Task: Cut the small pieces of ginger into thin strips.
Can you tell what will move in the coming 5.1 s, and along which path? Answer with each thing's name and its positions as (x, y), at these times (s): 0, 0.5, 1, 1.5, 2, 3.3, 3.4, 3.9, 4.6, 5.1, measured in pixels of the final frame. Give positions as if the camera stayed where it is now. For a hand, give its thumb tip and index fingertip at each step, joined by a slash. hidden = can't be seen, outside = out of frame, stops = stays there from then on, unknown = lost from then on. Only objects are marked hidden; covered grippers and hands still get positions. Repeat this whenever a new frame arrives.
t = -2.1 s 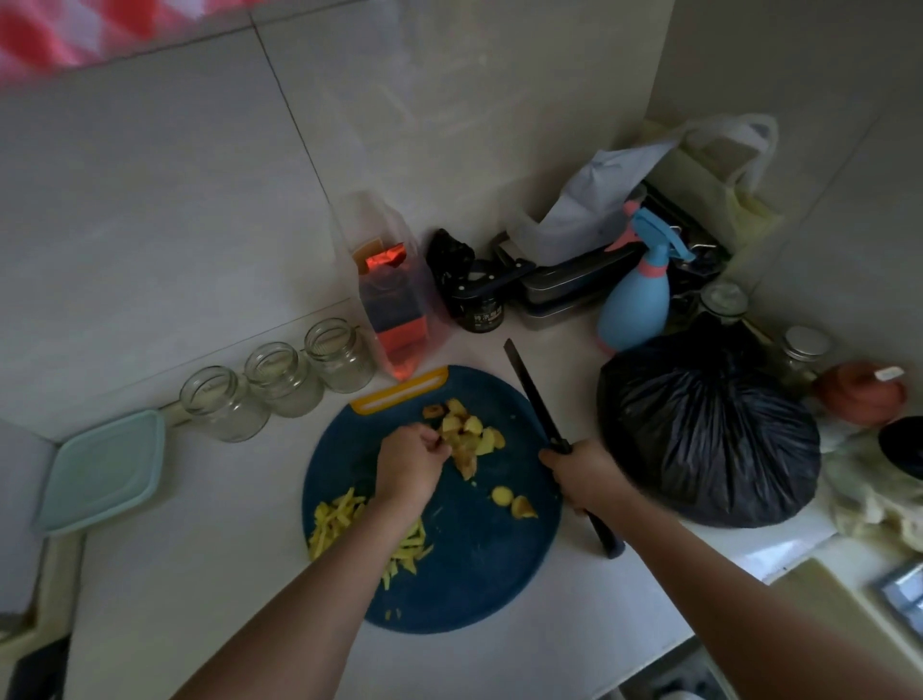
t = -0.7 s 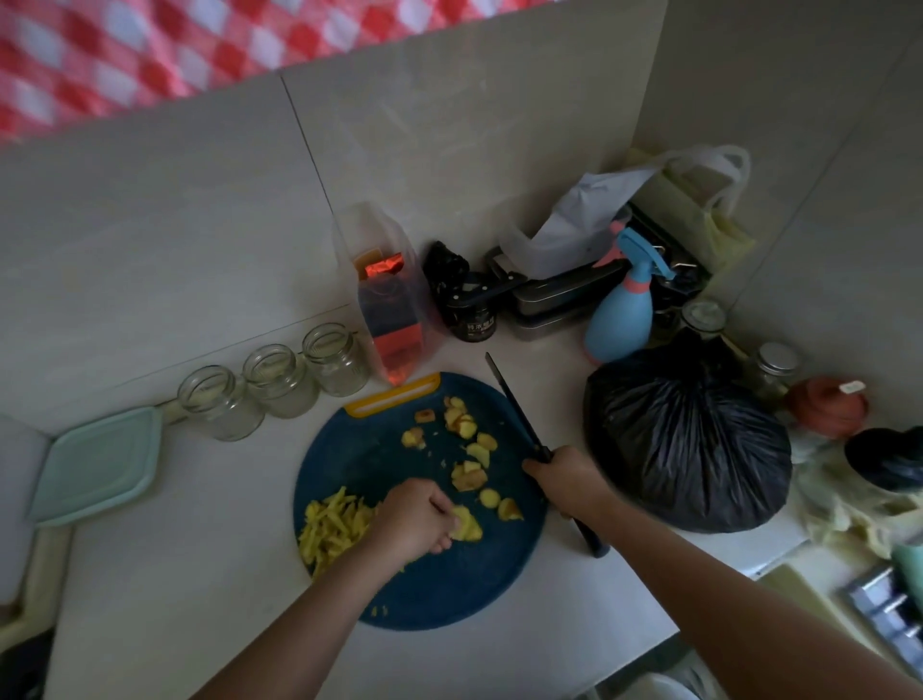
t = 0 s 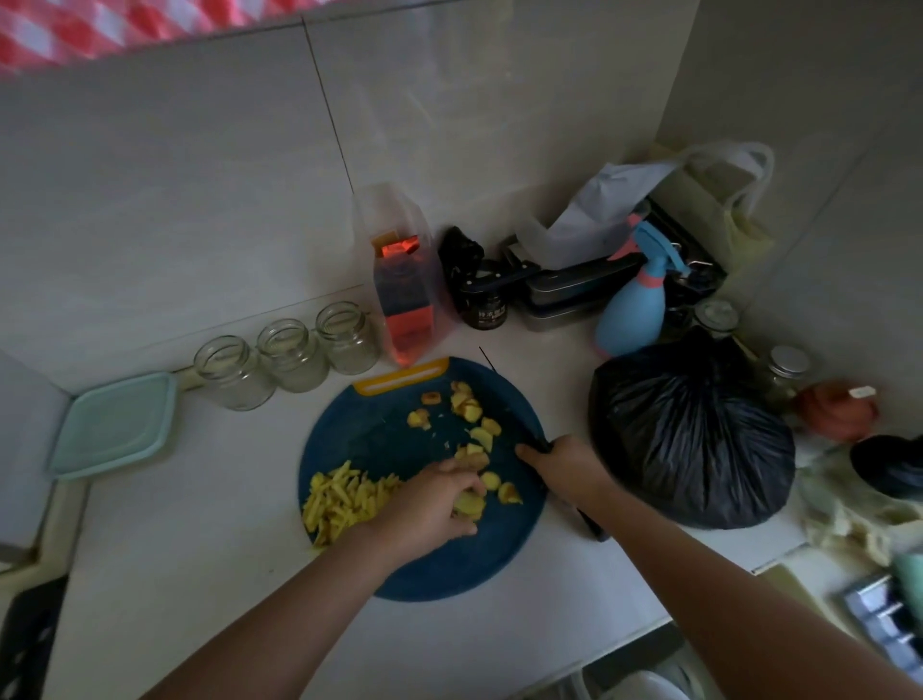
black kitchen knife: (538, 442) (541, 441) (537, 442) (536, 445) (536, 440) (534, 440) (534, 442) (543, 451) (553, 524) (527, 524)
brown-skinned ginger slice: (472, 456) (472, 456) (472, 456) (472, 456) (474, 466) (473, 463) (465, 450) (470, 496) (465, 500) (462, 502)
left hand: (478, 520)/(483, 489) (470, 524)/(467, 501) (474, 513)/(473, 474) (451, 403)/(454, 390) (485, 460)/(466, 436) (479, 466)/(473, 454) (472, 456)/(465, 453) (474, 508)/(477, 496) (470, 499)/(456, 497) (468, 502)/(454, 479)
right hand: (514, 442)/(537, 471) (515, 442)/(538, 469) (514, 443)/(536, 471) (514, 444)/(534, 470) (515, 438)/(535, 468) (514, 440)/(530, 466) (514, 441)/(533, 467) (516, 443)/(553, 487) (543, 491)/(588, 547) (511, 495)/(547, 560)

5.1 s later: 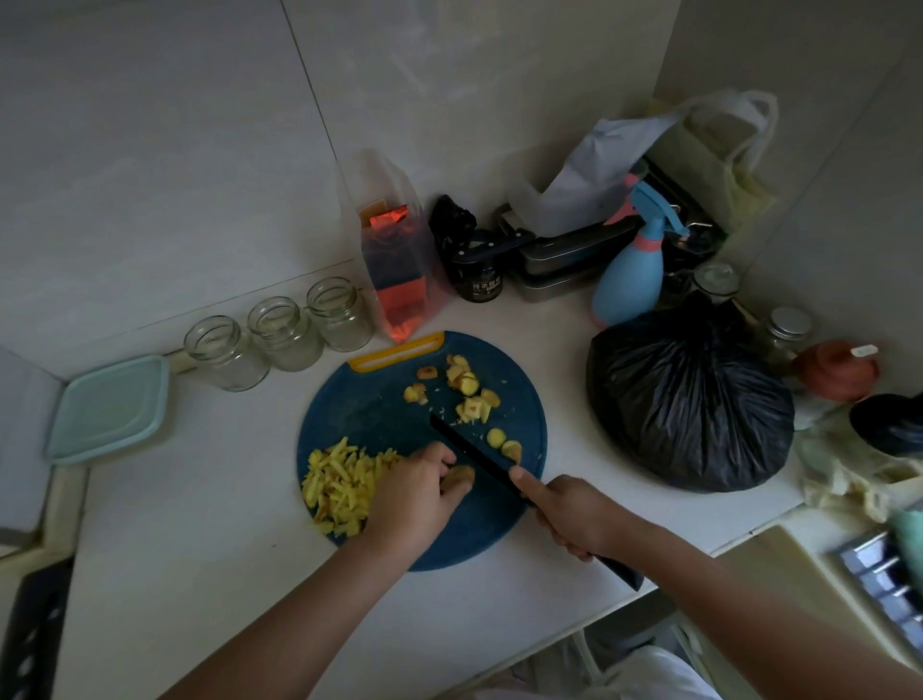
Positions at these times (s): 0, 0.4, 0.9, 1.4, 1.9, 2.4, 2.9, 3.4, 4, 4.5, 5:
black kitchen knife: (525, 492) (514, 497) (508, 502) (514, 496) (497, 481) (509, 492) (498, 495) (490, 488) (508, 497) (509, 500) (502, 495)
left hand: (466, 473)/(451, 451) (460, 490)/(456, 477) (460, 493)/(458, 478) (459, 496)/(461, 488) (460, 495)/(459, 487) (458, 496)/(456, 487) (460, 493)/(460, 489) (458, 492)/(457, 489) (458, 495)/(454, 489) (457, 496)/(453, 491) (459, 502)/(455, 497)
right hand: (508, 464)/(545, 527) (500, 475)/(526, 533) (501, 491)/(539, 551) (496, 468)/(525, 530) (480, 449)/(509, 508) (492, 457)/(525, 513) (485, 471)/(499, 515) (473, 460)/(496, 519) (488, 464)/(525, 522) (490, 471)/(525, 531) (487, 467)/(514, 523)

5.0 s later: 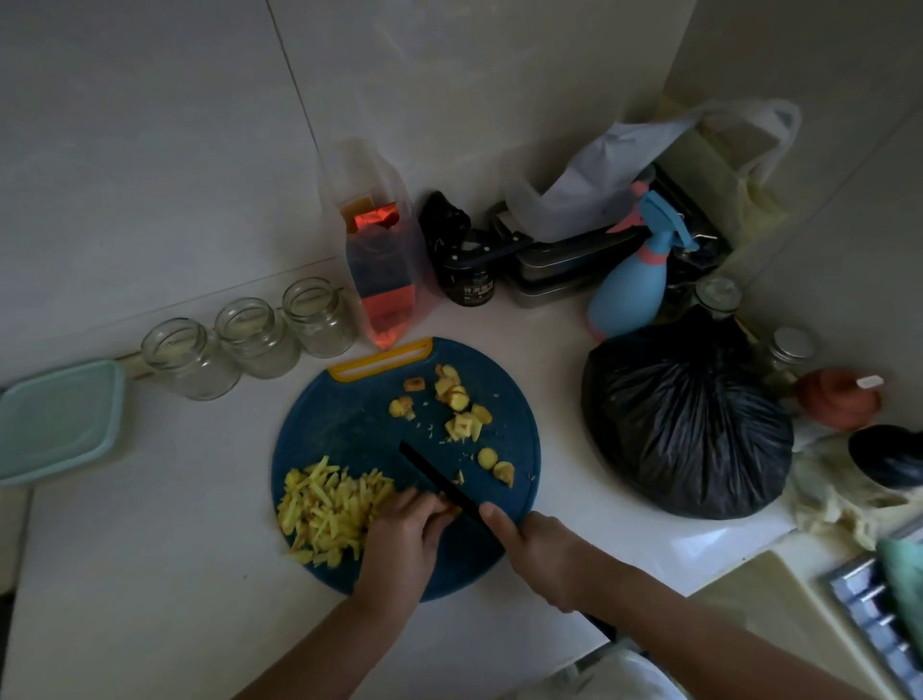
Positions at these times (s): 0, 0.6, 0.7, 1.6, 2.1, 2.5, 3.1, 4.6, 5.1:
black kitchen knife: (498, 528) (495, 518) (499, 524) (471, 519) (493, 525) (497, 529) (467, 509) (467, 518) (485, 528)
right hand: (482, 498)/(509, 558) (476, 483)/(515, 544) (477, 489)/(519, 548) (456, 495)/(481, 553) (472, 492)/(519, 550) (474, 494)/(520, 551) (447, 476)/(478, 535) (452, 485)/(480, 546) (460, 493)/(510, 552)

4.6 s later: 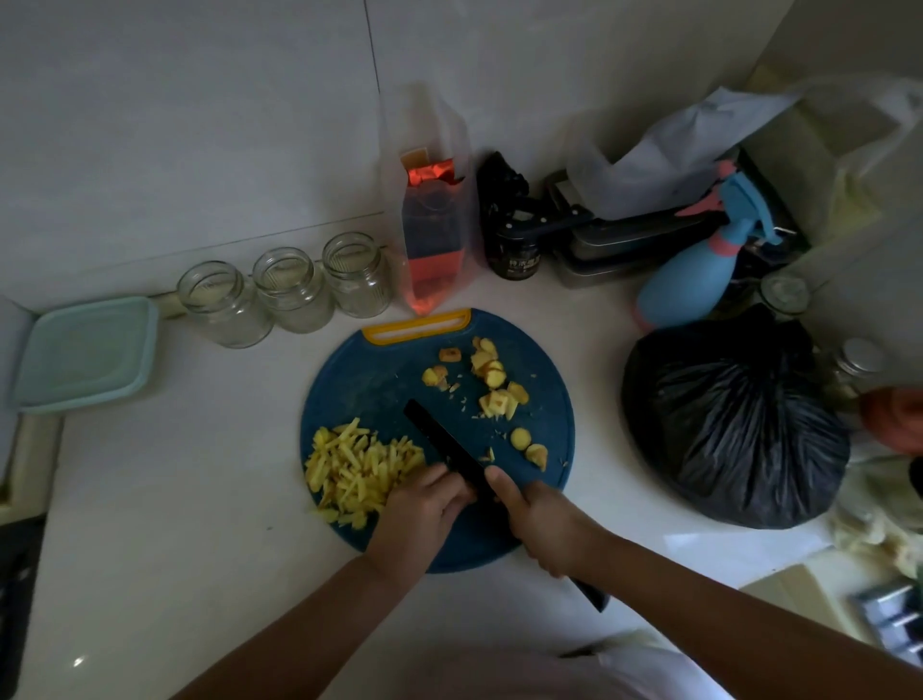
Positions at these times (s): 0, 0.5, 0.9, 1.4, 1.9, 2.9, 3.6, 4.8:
black kitchen knife: (499, 499) (520, 512) (520, 518) (496, 510) (512, 512) (498, 526) (482, 517) (492, 529)
small stack of ginger slices: (469, 492) (472, 495) (469, 495) (485, 482) (485, 483) (485, 487) (484, 483) (500, 487)
left hand: (469, 492)/(463, 500) (471, 496)/(460, 502) (465, 501)/(460, 505) (461, 496)/(457, 507) (465, 495)/(465, 501) (459, 502)/(461, 508) (454, 497)/(450, 507) (448, 505)/(443, 515)
right hand: (487, 465)/(509, 528) (498, 475)/(544, 539) (496, 480)/(536, 550) (487, 488)/(501, 528) (496, 473)/(536, 539) (486, 508)/(507, 560) (491, 485)/(494, 499) (484, 501)/(510, 570)

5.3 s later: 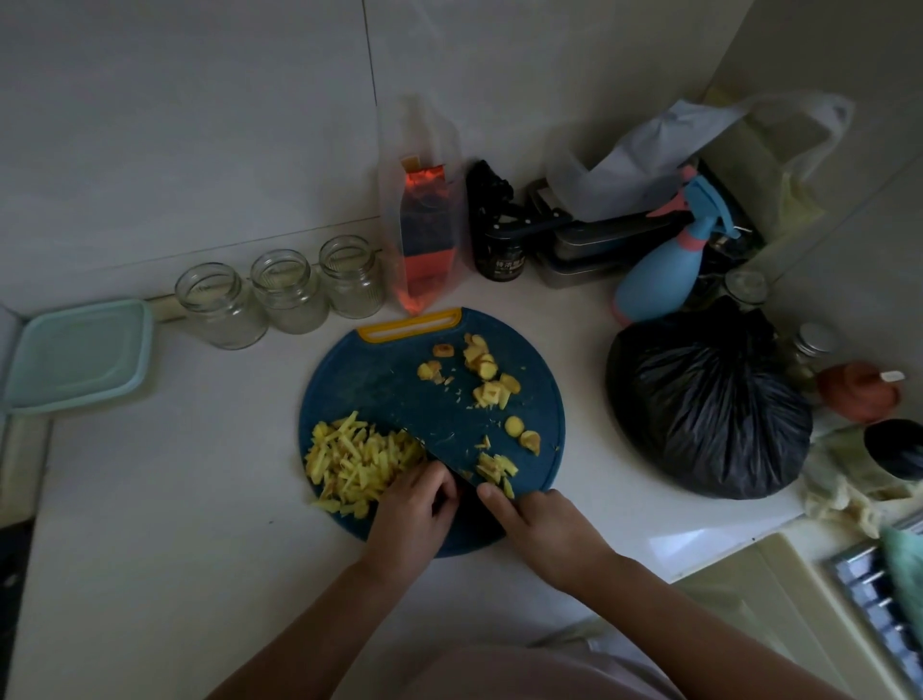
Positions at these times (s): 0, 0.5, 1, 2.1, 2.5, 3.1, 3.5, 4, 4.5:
black kitchen knife: (493, 505) (503, 491) (498, 505) (490, 508) (476, 491) (516, 498) (572, 467) (552, 461) (494, 449)
small stack of ginger slices: (495, 469) (495, 469) (495, 469) (495, 469) (495, 469) (495, 469) (504, 473) (442, 485) hidden
left hand: (450, 501)/(447, 495) (464, 484)/(465, 477) (455, 485)/(453, 476) (444, 473)/(448, 480) (432, 465)/(443, 475) (441, 468)/(452, 470) (527, 493)/(501, 457) (445, 443)/(439, 448) (486, 523)/(495, 419)
right hand: (481, 485)/(522, 542) (497, 462)/(520, 533) (487, 480)/(515, 542) (479, 487)/(497, 540) (469, 470)/(480, 518) (508, 469)/(525, 537) (566, 436)/(587, 509) (538, 435)/(569, 501) (482, 475)/(504, 446)

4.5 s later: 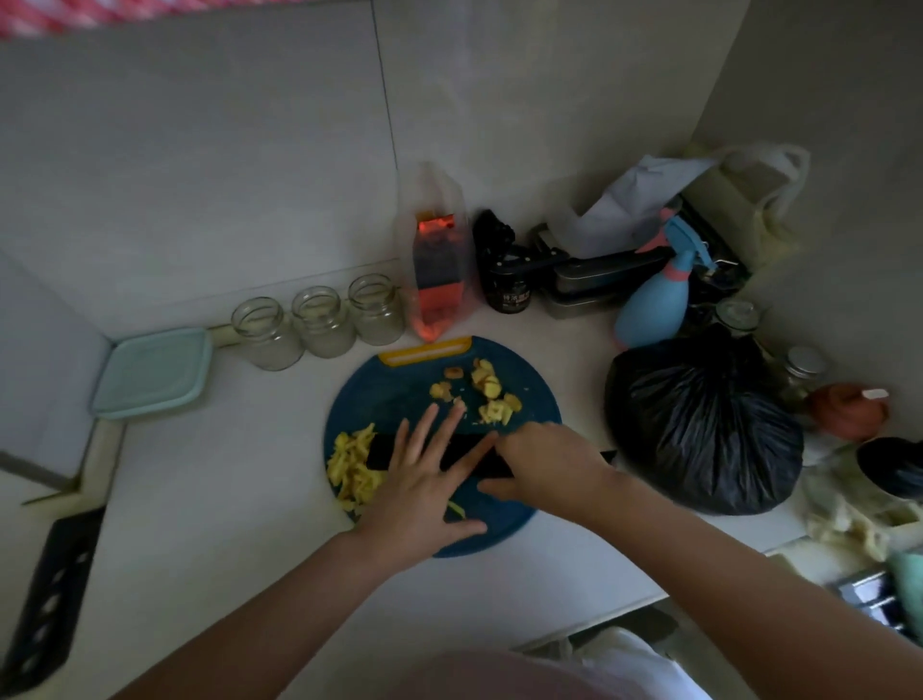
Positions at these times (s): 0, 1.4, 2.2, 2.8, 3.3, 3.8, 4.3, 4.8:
black kitchen knife: (487, 455) (504, 458) (578, 446) (566, 431) (545, 413) (541, 411) (546, 409) (551, 408)
round yellow ginger slices: (490, 387) (490, 387) (490, 387) (490, 387) (489, 378) (484, 391) (489, 457) (487, 458)
left hand: (482, 526)/(489, 429) (437, 492)/(450, 406) (408, 457)/(410, 440) (421, 438)/(428, 412) (499, 381)/(499, 358) (486, 392)/(488, 383) (491, 451)/(488, 447) (500, 462)/(497, 442)
right hand: (475, 476)/(498, 454) (499, 425)/(502, 477) (574, 412)/(578, 469) (559, 402)/(565, 457) (545, 392)/(547, 437) (539, 396)/(542, 443) (543, 393)/(537, 438) (547, 392)/(541, 437)

